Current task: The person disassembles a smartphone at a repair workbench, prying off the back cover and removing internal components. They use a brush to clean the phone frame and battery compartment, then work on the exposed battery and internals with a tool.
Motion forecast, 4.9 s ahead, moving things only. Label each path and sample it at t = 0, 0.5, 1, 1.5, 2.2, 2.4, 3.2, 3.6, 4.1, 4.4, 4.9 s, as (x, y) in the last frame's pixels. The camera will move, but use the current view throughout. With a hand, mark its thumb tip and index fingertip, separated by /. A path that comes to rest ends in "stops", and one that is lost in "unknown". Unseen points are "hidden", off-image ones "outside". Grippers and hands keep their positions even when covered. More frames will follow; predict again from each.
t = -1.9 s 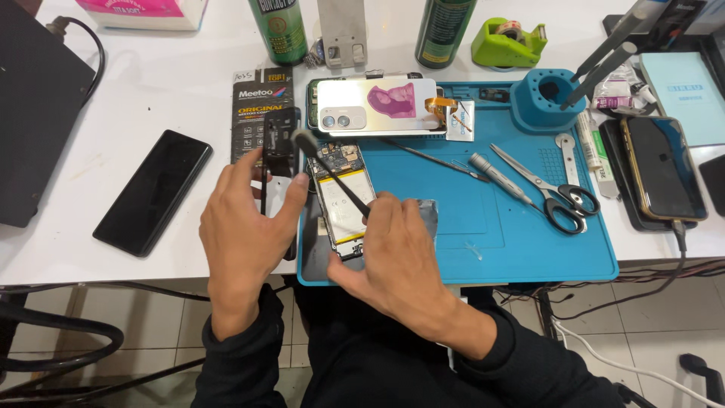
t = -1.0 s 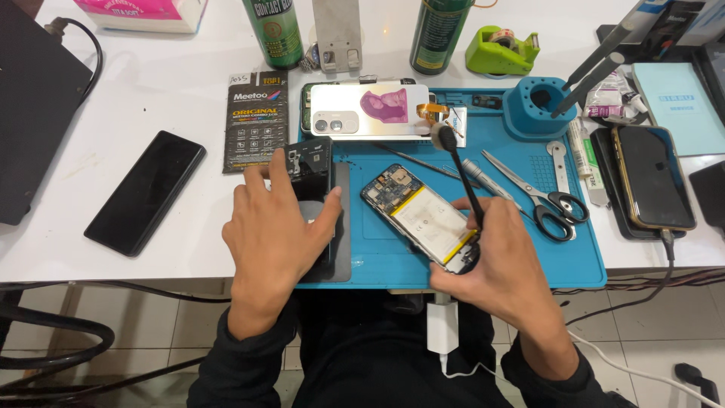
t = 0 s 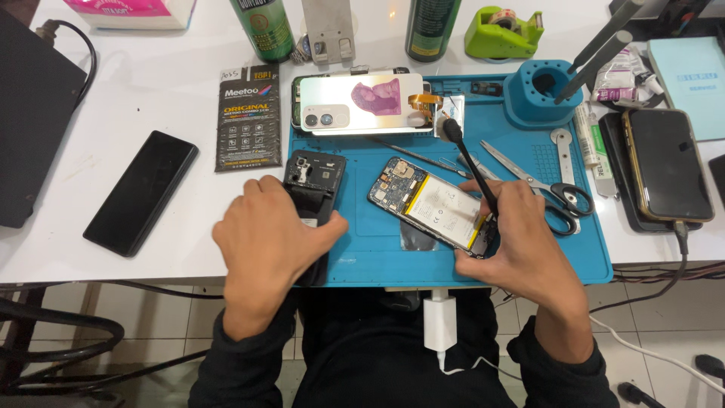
black phone back housing: (310, 206) (321, 222) (325, 245) (319, 201) (363, 171) (389, 177) (400, 175) stops
opened phone with exposed battery: (435, 206) (434, 205) (423, 213) (418, 214) (412, 221) (409, 228) (417, 232) (409, 232) (408, 226) stops
black cleaning brush: (475, 172) (471, 167) (460, 171) (485, 209) (443, 193) (440, 194) (493, 234) (463, 238) (464, 241) (472, 237) (506, 251)
left hand: (335, 218)/(277, 210) (328, 260)/(310, 192) (309, 284)/(339, 208) (323, 235)/(310, 160) (363, 212)/(349, 135) (382, 211)/(385, 137) (392, 268)/(384, 183) (385, 266)/(353, 196) (394, 273)/(387, 244) (394, 268)/(389, 253) (401, 268)/(392, 257)
right hand: (461, 254)/(470, 190) (464, 250)/(465, 185) (459, 246)/(462, 182) (483, 211)/(513, 222) (430, 258)/(441, 197) (427, 264)/(451, 211) (508, 237)/(522, 237) (470, 236)/(487, 240) (480, 241)/(502, 246) (489, 239)/(513, 246) (504, 253)/(523, 256)

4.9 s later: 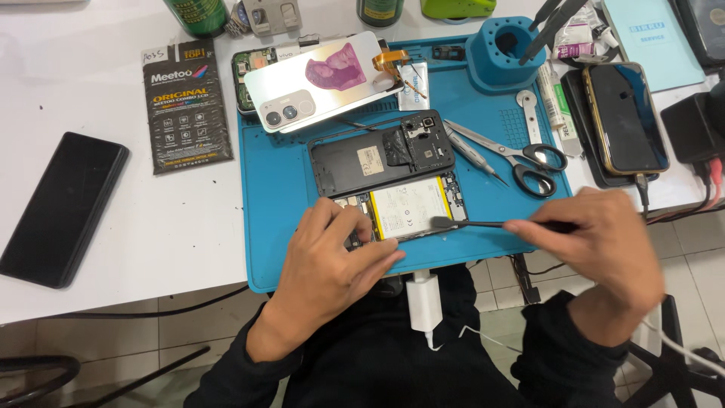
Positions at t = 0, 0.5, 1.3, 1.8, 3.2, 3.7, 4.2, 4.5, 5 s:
opened phone with exposed battery: (397, 210) (401, 210) (408, 213) (407, 215) (397, 218) (384, 224) (388, 223) (387, 216) (390, 216)
black cleaning brush: (498, 224) (461, 215) (427, 224) (411, 221) (402, 209) stops
thin metal pry tool: (359, 127) (359, 127) (359, 127) (359, 127) hidden (480, 125) (463, 146) (484, 224) (479, 234)
left hand: (399, 258)/(389, 248) (394, 252)/(383, 238) (396, 237)/(378, 224) (394, 244)/(366, 228) (393, 250)/(385, 244) (383, 258)/(373, 251) (387, 260)/(377, 254) (389, 265)/(381, 251) (384, 259)/(377, 250)
right hand: (499, 228)/(517, 228) (479, 216)/(496, 216) (442, 244)/(467, 225) (420, 236)/(442, 215) (455, 170)/(451, 151) (525, 120)/(533, 121) (448, 142)/(442, 136) (439, 239)/(442, 223) (431, 249)/(439, 239)

